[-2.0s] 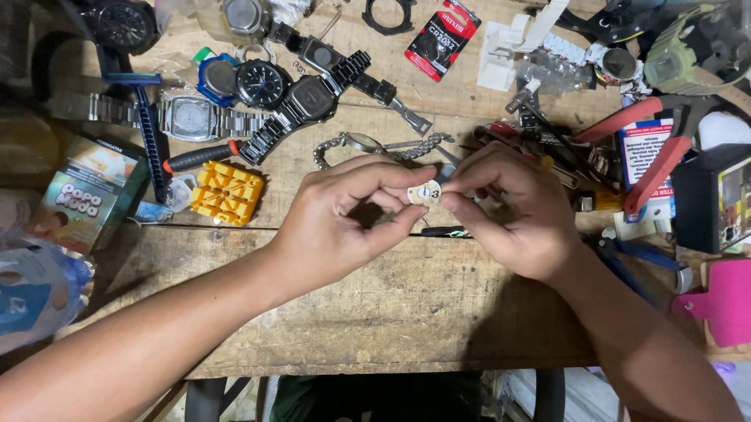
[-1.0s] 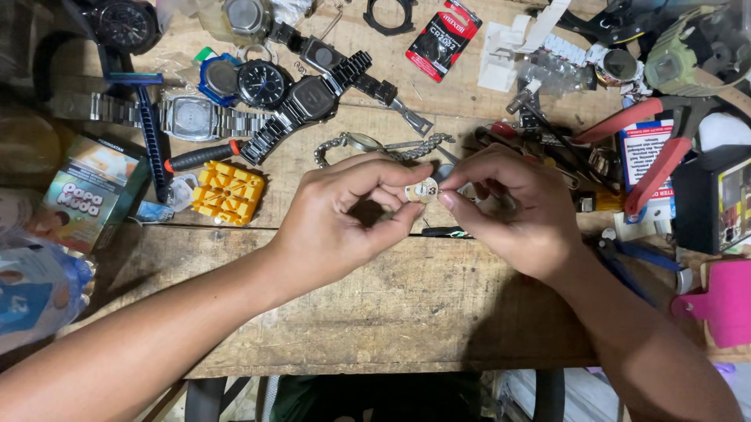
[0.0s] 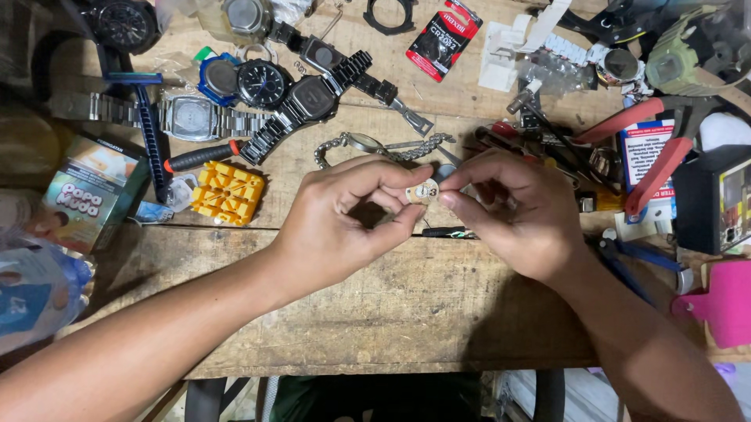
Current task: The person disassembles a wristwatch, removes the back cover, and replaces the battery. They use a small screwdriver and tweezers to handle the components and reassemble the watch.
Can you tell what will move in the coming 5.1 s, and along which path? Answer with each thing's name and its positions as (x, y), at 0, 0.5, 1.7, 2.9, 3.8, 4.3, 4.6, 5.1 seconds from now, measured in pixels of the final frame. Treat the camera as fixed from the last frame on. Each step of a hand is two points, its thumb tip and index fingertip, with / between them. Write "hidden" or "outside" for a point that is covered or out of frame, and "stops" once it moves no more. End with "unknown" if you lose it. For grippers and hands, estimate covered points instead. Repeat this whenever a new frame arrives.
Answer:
right hand: (443, 199)/(449, 190) (452, 191)/(454, 187) (451, 192)/(454, 192) (451, 197)/(452, 195) (451, 196)/(452, 191) (451, 197)/(457, 199) (459, 203)/(461, 190) (450, 211)/(458, 199)

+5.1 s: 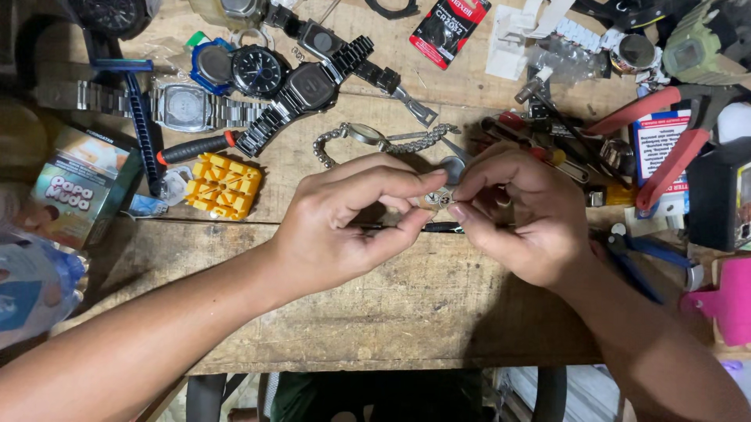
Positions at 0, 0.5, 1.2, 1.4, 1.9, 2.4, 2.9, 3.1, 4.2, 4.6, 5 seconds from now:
small watch movement with white dial: (435, 198) (435, 198) (432, 194) (432, 193) (435, 185) (430, 189) (411, 197) (411, 197) (405, 182) (423, 181) (438, 179)
left hand: (428, 218)/(439, 186) (431, 218)/(436, 189) (429, 213)/(431, 187) (429, 213)/(435, 184) (424, 196)/(440, 173) (418, 192)/(425, 195) (414, 211)/(417, 198) (411, 209)/(417, 199) (410, 192)/(403, 193) (416, 194)/(440, 179) (430, 198)/(437, 144)
right hand: (455, 206)/(464, 193) (459, 196)/(465, 191) (456, 201)/(464, 186) (456, 199)/(464, 188) (461, 192)/(461, 185) (447, 193)/(455, 188) (430, 208)/(438, 194) (433, 207)/(437, 195) (460, 186)/(479, 177) (444, 195)/(456, 167) (447, 185)/(459, 176)

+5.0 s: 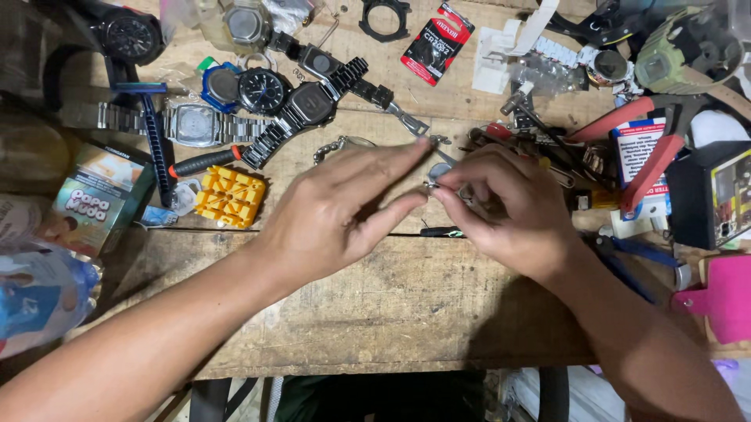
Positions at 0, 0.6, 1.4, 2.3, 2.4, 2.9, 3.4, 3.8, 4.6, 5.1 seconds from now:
small watch movement with white dial: (429, 185) (453, 155) (424, 177) (426, 178) (422, 174) (407, 165) (407, 166) (408, 167) stops
small silver wristwatch with link bracelet: (357, 143) (381, 150) (428, 174) (427, 175) (423, 174) (408, 165) (408, 165) (408, 167) stops
left hand: (421, 201)/(425, 151) (378, 160)/(380, 157) (419, 203)/(429, 157) (422, 206)/(433, 159) (416, 198)/(424, 158) (397, 177)/(410, 150) (398, 177)/(413, 151) (401, 177)/(414, 151) (401, 180)/(416, 158) (400, 180)/(419, 158)
right hand: (438, 190)/(448, 182) (464, 167)/(469, 157) (431, 190)/(441, 203) (431, 191)/(445, 176) (431, 194)/(445, 174) (429, 204)/(443, 188) (433, 202)/(442, 193) (428, 205)/(438, 193) (428, 197)/(436, 187) (430, 199)/(436, 189)

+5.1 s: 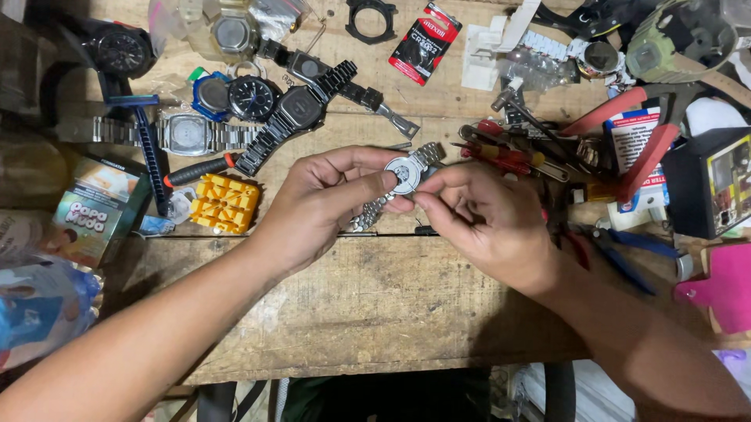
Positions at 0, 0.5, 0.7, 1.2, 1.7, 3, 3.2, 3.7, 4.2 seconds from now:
small watch movement with white dial: (402, 175) (401, 173) (401, 172) (405, 183) hidden (404, 179) (403, 176) (420, 195) (409, 188)
small silver wristwatch with link bracelet: (402, 175) (401, 173) (401, 172) (405, 183) (414, 192) (404, 179) (403, 176) (418, 196) (409, 188)
left hand: (391, 183)/(410, 161) (391, 181)/(410, 159) (392, 180)/(409, 160) (401, 195)/(415, 167) (406, 208)/(422, 173) (399, 191)/(409, 164) (396, 187)/(404, 160) (415, 214)/(416, 181) (402, 200)/(402, 173)
right hand: (423, 201)/(428, 191) (423, 194)/(425, 193) (422, 193)/(428, 192) (416, 196)/(414, 182) (416, 213)/(417, 184) (416, 197)/(429, 189) (416, 196)/(425, 190) (430, 214)/(443, 205) (435, 209)/(443, 203)

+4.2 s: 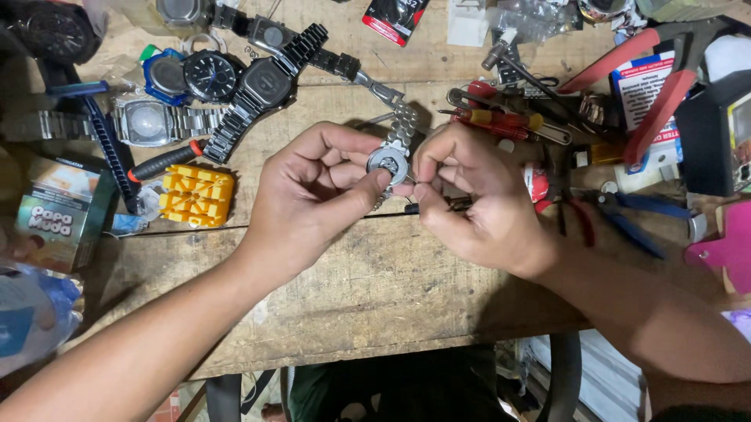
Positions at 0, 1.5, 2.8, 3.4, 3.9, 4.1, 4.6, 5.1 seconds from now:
left hand: (383, 182)/(379, 152) (381, 186)/(385, 157) (377, 171)/(377, 160) (375, 170)/(369, 159) (375, 165)/(376, 149) (379, 168)/(376, 150) (379, 174)/(376, 152) (383, 183)/(381, 164)
right hand: (420, 188)/(427, 182) (410, 189)/(422, 180) (408, 188)/(413, 177) (407, 182)/(408, 172) (405, 177)/(407, 164) (410, 174)/(410, 161) (410, 179)/(414, 168) (412, 183)/(415, 167)

